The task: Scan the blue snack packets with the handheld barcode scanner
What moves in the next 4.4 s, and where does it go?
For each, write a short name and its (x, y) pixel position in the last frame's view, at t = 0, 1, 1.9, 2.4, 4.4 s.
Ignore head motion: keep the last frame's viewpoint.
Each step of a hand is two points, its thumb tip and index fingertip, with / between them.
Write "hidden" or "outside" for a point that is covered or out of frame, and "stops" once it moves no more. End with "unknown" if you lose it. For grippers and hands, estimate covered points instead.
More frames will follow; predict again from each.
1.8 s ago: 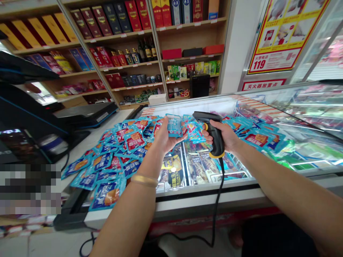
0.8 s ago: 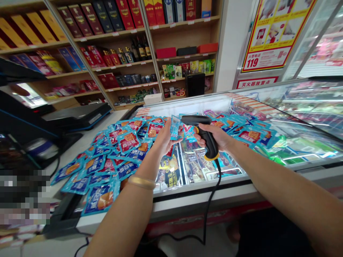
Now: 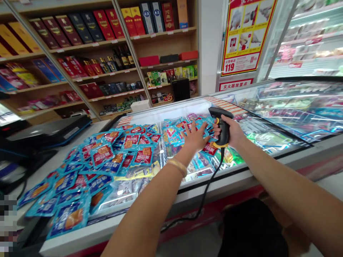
black and yellow barcode scanner: (223, 125) (173, 145) (169, 151) (182, 143) (168, 144)
blue snack packet: hidden (133, 142) (142, 143) (158, 134) hidden
left hand: (212, 137)/(206, 124) (152, 153)/(147, 138) (137, 139)/(139, 139) (158, 137)/(158, 131) (129, 133)/(137, 135)
right hand: (219, 116)/(218, 122) (166, 134)/(166, 141) (161, 141)/(162, 148) (175, 132)/(175, 140) (162, 134)/(161, 141)

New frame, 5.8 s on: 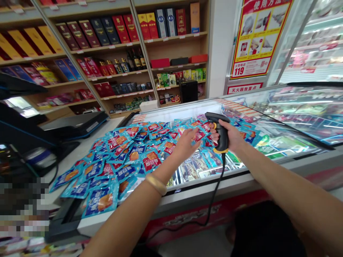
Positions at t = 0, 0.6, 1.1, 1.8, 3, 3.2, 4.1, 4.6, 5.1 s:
black and yellow barcode scanner: (221, 131) (240, 127) (207, 144) (197, 163) (194, 168) (210, 157) (245, 147) (196, 167) (196, 171)
blue snack packet: (152, 162) (152, 162) (157, 161) (154, 162) (156, 155) (177, 147) hidden hidden hidden
blue snack packet: hidden hidden hidden hidden hidden hidden (156, 171) (162, 169) (156, 159)
left hand: (201, 141)/(199, 129) (221, 141)/(216, 127) (171, 163)/(161, 145) (152, 158)/(155, 153) (155, 158)/(159, 154) (175, 156)/(180, 144) (212, 152)/(207, 134) (167, 173)/(162, 159) (150, 164)/(157, 164)
right hand: (217, 121)/(214, 126) (238, 115)/(235, 122) (202, 133)/(201, 139) (189, 149)/(187, 157) (185, 154)/(186, 161) (204, 145)/(203, 151) (238, 137)/(236, 141) (187, 153)/(186, 161) (185, 157)/(184, 165)

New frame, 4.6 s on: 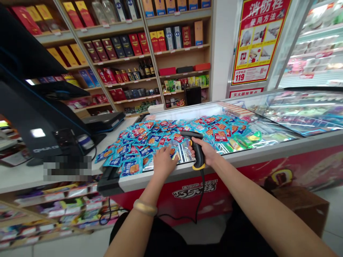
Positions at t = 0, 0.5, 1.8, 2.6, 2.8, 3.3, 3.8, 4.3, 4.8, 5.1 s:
black and yellow barcode scanner: (197, 148) (197, 150) (218, 140) (223, 138) (204, 143) (194, 147) (193, 148) (192, 153) (191, 154) (194, 149)
blue snack packet: (171, 152) (167, 143) (188, 130) hidden hidden hidden hidden hidden hidden hidden
blue snack packet: (131, 166) (131, 166) (131, 166) (131, 166) (131, 166) (149, 158) (166, 146) (167, 142) (168, 142) (172, 140)
left hand: (175, 156)/(171, 146) (163, 147)/(167, 148) (193, 135)/(193, 132) (182, 145)/(177, 133) (151, 153)/(134, 143) (164, 161)/(153, 151) (149, 139)/(166, 138) (173, 145)/(171, 145) (171, 146)/(172, 147) (173, 144)/(175, 142)
right hand: (191, 138)/(190, 143) (189, 141)/(188, 146) (212, 131)/(211, 135) (218, 130)/(217, 134) (199, 135)/(198, 139) (188, 138)/(187, 143) (187, 139)/(186, 144) (183, 144)/(182, 149) (183, 145)/(183, 150) (189, 139)/(189, 145)

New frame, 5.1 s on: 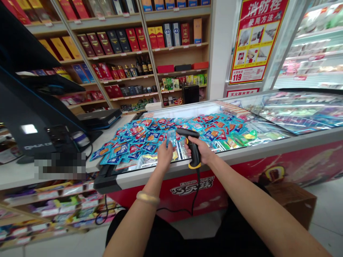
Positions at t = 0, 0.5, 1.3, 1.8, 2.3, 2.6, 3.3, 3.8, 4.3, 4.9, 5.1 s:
black and yellow barcode scanner: (193, 146) (232, 133) (199, 141) (193, 143) (189, 150) (189, 151) (215, 134) (225, 133) (204, 137) (199, 140) (199, 141)
blue snack packet: hidden hidden hidden (143, 132) (161, 133) (162, 133) (185, 125) hidden hidden hidden hidden
left hand: (172, 142)/(174, 140) (220, 138)/(212, 128) (161, 137)/(155, 130) (149, 133)/(150, 129) (156, 132)/(160, 136) (158, 132)/(160, 139) (187, 127)/(187, 123) (211, 133)/(209, 124) (180, 139)/(177, 134) (163, 134)/(166, 135) (167, 136)/(166, 137)
right hand: (188, 137)/(188, 142) (229, 124)/(228, 129) (195, 131)/(195, 136) (189, 134)/(188, 139) (181, 140)/(181, 146) (180, 142)/(181, 148) (212, 126)/(210, 130) (224, 124)/(222, 129) (202, 128)/(200, 133) (195, 131)/(194, 136) (195, 131)/(194, 136)

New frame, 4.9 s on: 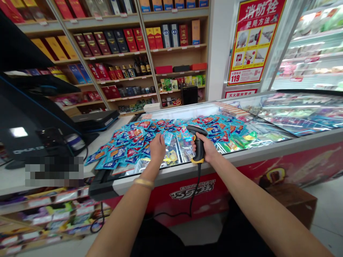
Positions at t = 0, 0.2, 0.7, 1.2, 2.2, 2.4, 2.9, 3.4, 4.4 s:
black and yellow barcode scanner: (199, 143) (199, 143) (198, 145) (198, 145) (228, 129) (226, 129) (200, 143) (198, 149) (201, 148)
blue snack packet: (168, 138) (170, 137) (172, 134) (174, 135) hidden hidden hidden hidden hidden
blue snack packet: hidden hidden hidden hidden (169, 145) (169, 145) (170, 140) stops
left hand: (162, 136)/(165, 137) (166, 138)/(165, 139) (170, 140)/(169, 138) (172, 141)/(172, 137) (212, 139)/(207, 125) (193, 143)/(188, 128) (172, 145)/(168, 133) (171, 140)/(169, 138) (171, 139)/(172, 134)
right hand: (195, 134)/(194, 138) (195, 133)/(194, 139) (192, 136)/(191, 141) (192, 135)/(191, 142) (228, 121)/(226, 125) (225, 121)/(223, 125) (195, 134)/(195, 139) (190, 139)/(190, 145) (193, 138)/(192, 144)

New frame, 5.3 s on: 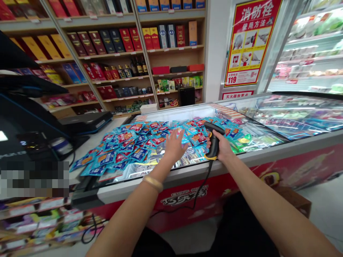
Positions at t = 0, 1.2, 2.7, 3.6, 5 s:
black and yellow barcode scanner: (214, 139) (182, 152) (210, 139) (185, 149) (177, 158)
blue snack packet: hidden (155, 138) (182, 131) hidden hidden
blue snack packet: hidden hidden hidden (134, 141) (153, 147)
left hand: (186, 144)/(183, 130) (149, 142)/(151, 138) (188, 137)/(189, 131) (145, 147)/(141, 137) (144, 148)/(146, 145)
right hand: (211, 131)/(209, 135) (177, 142)/(175, 147) (208, 130)/(206, 135) (182, 138)/(181, 144) (169, 148)/(169, 155)

